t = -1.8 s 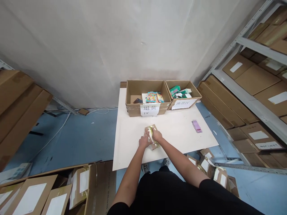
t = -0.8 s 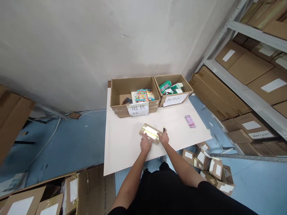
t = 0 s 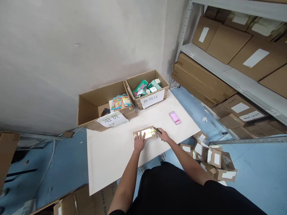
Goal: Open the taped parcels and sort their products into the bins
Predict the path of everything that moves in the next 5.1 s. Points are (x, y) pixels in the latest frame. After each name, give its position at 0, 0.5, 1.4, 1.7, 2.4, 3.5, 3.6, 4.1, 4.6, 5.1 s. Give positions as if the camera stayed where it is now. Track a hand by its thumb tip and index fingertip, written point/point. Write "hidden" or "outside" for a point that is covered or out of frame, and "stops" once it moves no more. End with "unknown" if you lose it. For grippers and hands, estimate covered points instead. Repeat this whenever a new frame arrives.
small taped cardboard parcel with white padding: (145, 134) (145, 134) (146, 134) (143, 135) (145, 135) (148, 135) (148, 135) (142, 141) (141, 142) (136, 144)
yellow and black utility knife: (157, 130) (158, 130) (162, 131) (155, 126) (158, 125) (168, 133) (167, 133) (164, 131) stops
left hand: (147, 139)/(145, 133) (146, 139)/(145, 133) (145, 137)/(143, 130) (140, 141)/(138, 137) (149, 142)/(145, 132) (148, 138)/(144, 133) (147, 138)/(144, 131) (139, 145)/(134, 142) (137, 145)/(134, 143) (127, 149)/(125, 143)
right hand: (159, 133)/(157, 129) (159, 133)/(157, 129) (159, 134)/(162, 130) (148, 131)/(156, 124) (154, 131)/(159, 125) (167, 133)/(167, 135) (166, 131)/(166, 134) (145, 139)/(149, 132) (141, 141)/(145, 131) (140, 140)/(141, 134)

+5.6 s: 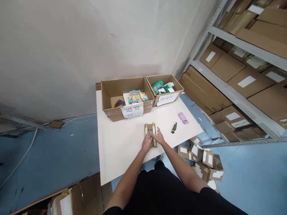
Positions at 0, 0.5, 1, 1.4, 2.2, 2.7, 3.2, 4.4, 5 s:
small taped cardboard parcel with white padding: (151, 135) (154, 135) (151, 137) (151, 137) (153, 137) (153, 138) (153, 137) (140, 133) (125, 136)
green product box: hidden hidden hidden hidden hidden (153, 137) (152, 137) (144, 135) (152, 130)
left hand: (151, 141)/(154, 136) (151, 142)/(153, 141) (153, 151)/(153, 147) (150, 149)/(151, 149) (150, 150)/(152, 150) (151, 152)/(153, 153) (150, 150)/(153, 150) (138, 143)/(138, 137) (126, 148)/(128, 145)
right hand: (153, 133)/(158, 127) (162, 135)/(163, 130) (156, 132)/(153, 124) (154, 133)/(152, 126) (153, 144)/(151, 131) (156, 132)/(154, 127) (155, 136)/(153, 134) (149, 143)/(146, 136) (154, 136)/(153, 131)

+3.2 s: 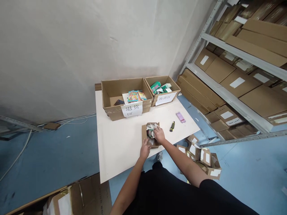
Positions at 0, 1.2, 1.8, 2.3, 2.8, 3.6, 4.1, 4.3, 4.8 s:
small taped cardboard parcel with white padding: (152, 135) (139, 131) (125, 134) (124, 136) stops
green product box: (152, 134) (143, 132) (151, 128) (151, 132) (154, 126) (156, 129) (155, 130) (157, 130) (160, 129)
pale tumbler with silver lid: hidden hidden hidden hidden hidden (157, 128) (156, 128) (161, 122) (170, 110)
left hand: (150, 147)/(152, 147) (138, 140)/(137, 134) (126, 146)/(128, 143) (132, 147)/(133, 141) (149, 130)/(144, 122) (154, 131)/(153, 124) (157, 133)/(155, 124) unknown
right hand: (154, 133)/(153, 132) (148, 140)/(146, 133) (153, 133)/(152, 129) (150, 138)/(152, 133) (154, 131)/(153, 123) (160, 125)/(157, 124) (159, 131)/(156, 127) (161, 126)/(161, 120) (168, 108)/(170, 104)

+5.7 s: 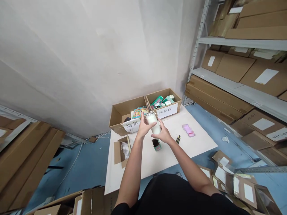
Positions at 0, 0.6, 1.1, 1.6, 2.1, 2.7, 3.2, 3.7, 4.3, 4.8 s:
green product box: (157, 145) (157, 145) (157, 145) (157, 145) (157, 145) (155, 144) (153, 144) (153, 142) (159, 114) (168, 93)
pale tumbler with silver lid: (153, 123) (155, 124) (155, 127) (153, 133) (151, 136) (151, 138) (153, 143) hidden hidden hidden
left hand: (155, 122)/(142, 112) (156, 122)/(145, 112) (157, 122)/(147, 113) (154, 126)/(150, 124) (151, 134)/(147, 129) (153, 139)/(149, 133) (150, 141)/(149, 138) (153, 142)/(152, 142) (158, 115)/(156, 114) (168, 92)/(165, 92)
right hand: (152, 136)/(158, 118) (154, 135)/(161, 118) (154, 135)/(159, 119) (157, 139)/(159, 127) (161, 141)/(161, 144) (158, 141)/(159, 144) (157, 141)/(157, 144) (154, 142)/(157, 141) (160, 114)/(160, 113) (169, 92)/(169, 91)

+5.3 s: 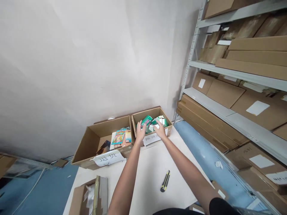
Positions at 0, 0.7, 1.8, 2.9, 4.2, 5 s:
small taped cardboard parcel with white padding: (91, 198) (94, 206) outside hidden hidden hidden
right hand: (153, 126)/(154, 120) outside outside outside outside outside

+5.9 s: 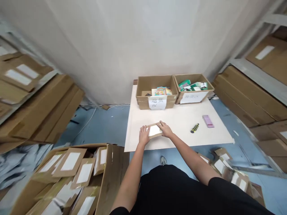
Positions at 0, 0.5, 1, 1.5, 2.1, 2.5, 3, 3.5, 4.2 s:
yellow and black utility knife: (195, 128) (195, 128) (195, 127) (186, 123) (169, 119) (170, 124) (184, 125) (186, 121) (186, 128)
flat taped cardboard parcel with white label: (154, 130) (166, 122) (167, 122) (168, 122) (169, 122) (168, 121) (172, 120) (177, 124) (176, 124)
left hand: (148, 139)/(149, 128) (158, 132)/(158, 125) (163, 126)/(164, 116) (165, 128)/(165, 117) (169, 128)/(166, 116) (168, 127)/(166, 116) (174, 126)/(167, 118) (178, 129)/(173, 123) (176, 129)/(173, 123)
right hand: (162, 135)/(156, 125) (164, 131)/(169, 124) (191, 127)/(194, 124) (185, 123)/(188, 120) (170, 120)/(169, 114) (171, 128)/(169, 121) (185, 126)/(186, 120) (189, 121)/(189, 117) (191, 129)/(188, 125)

